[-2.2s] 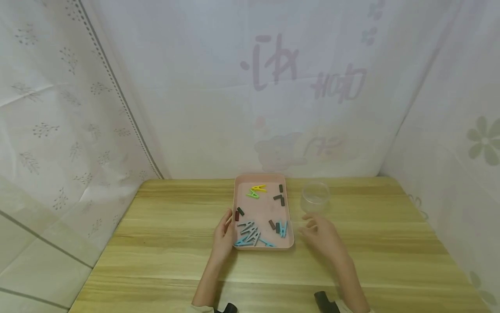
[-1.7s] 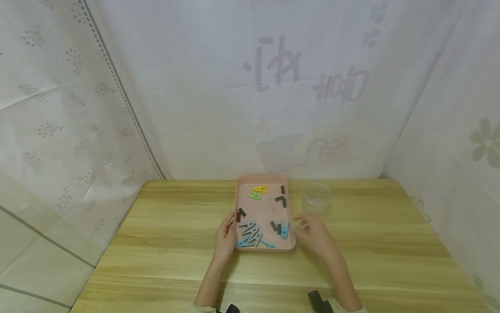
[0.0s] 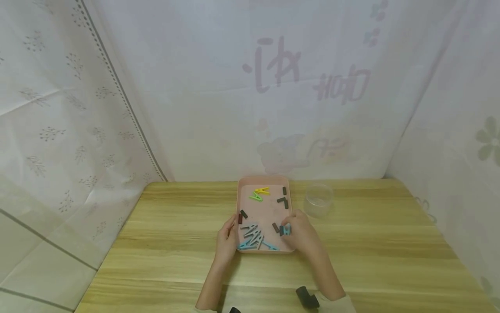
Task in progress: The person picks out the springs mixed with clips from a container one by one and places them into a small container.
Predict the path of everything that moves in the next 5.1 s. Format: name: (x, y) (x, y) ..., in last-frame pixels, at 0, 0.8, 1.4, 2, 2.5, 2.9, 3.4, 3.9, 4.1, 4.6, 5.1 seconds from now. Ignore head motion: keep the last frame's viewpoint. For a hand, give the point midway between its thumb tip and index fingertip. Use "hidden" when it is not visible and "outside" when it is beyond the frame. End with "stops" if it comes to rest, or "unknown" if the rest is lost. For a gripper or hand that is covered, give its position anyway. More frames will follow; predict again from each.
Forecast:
black coil spring: (281, 230) (281, 229) (281, 222) (283, 216) (287, 212) (291, 208) (296, 206) (301, 204) (303, 204) (309, 201) (317, 200)
right hand: (292, 234) (291, 233) (290, 226) (293, 219) (297, 213) (300, 211) (305, 209) (311, 206) (313, 205) (319, 203) (327, 203)

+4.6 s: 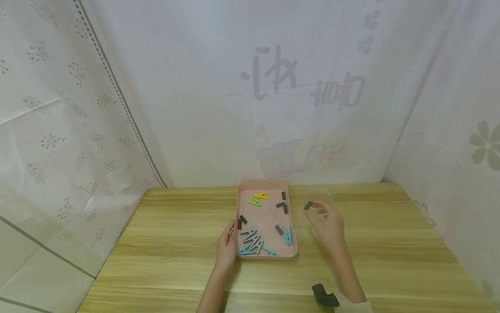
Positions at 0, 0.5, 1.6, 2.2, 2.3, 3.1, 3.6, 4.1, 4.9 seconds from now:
black coil spring: (308, 205) (316, 203) (326, 202) (329, 202) (329, 202) (327, 202) hidden hidden hidden
right hand: (318, 207) (326, 206) (336, 204) (339, 203) (340, 203) (337, 203) (338, 203) (336, 203) (325, 203)

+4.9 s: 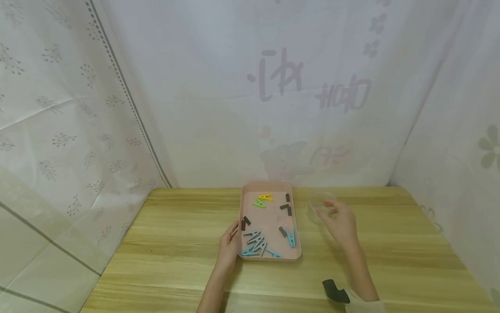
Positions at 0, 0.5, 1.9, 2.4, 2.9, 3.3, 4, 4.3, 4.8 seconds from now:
right hand: (329, 206) (321, 206) (301, 217) (298, 222) (295, 223) (292, 225) (293, 233) (294, 234) (288, 233)

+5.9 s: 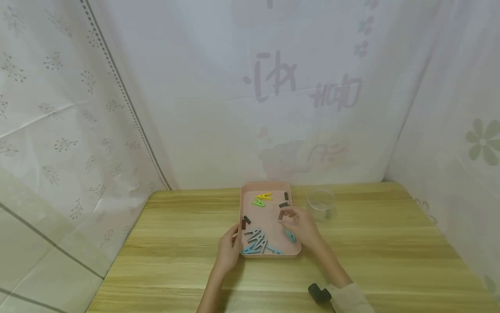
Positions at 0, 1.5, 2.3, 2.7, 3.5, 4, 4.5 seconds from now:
brown coil spring: (280, 216) (288, 210) (300, 205) (306, 204) (317, 202) (323, 201) (327, 199)
right hand: (289, 217) (297, 212) (309, 207) (316, 205) (327, 204) (333, 203) (337, 201)

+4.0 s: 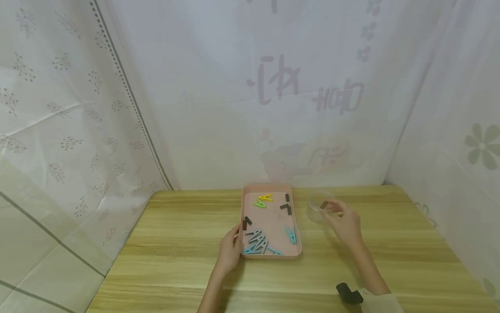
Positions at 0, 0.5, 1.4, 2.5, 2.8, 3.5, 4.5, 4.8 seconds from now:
right hand: (334, 207) (337, 204) (340, 202) (338, 202) (339, 202) (340, 202) (329, 200) (324, 199)

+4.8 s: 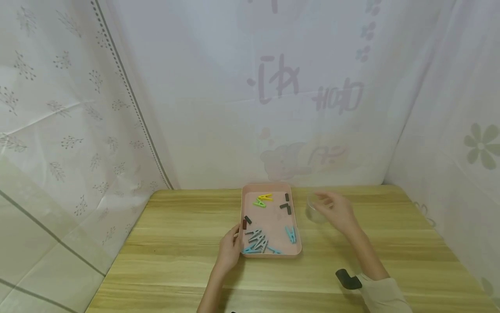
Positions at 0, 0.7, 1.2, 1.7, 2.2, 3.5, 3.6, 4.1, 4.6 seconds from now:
right hand: (324, 199) (312, 199) (304, 198) (298, 198) (292, 200) (274, 209) (272, 208) (267, 210) (264, 212)

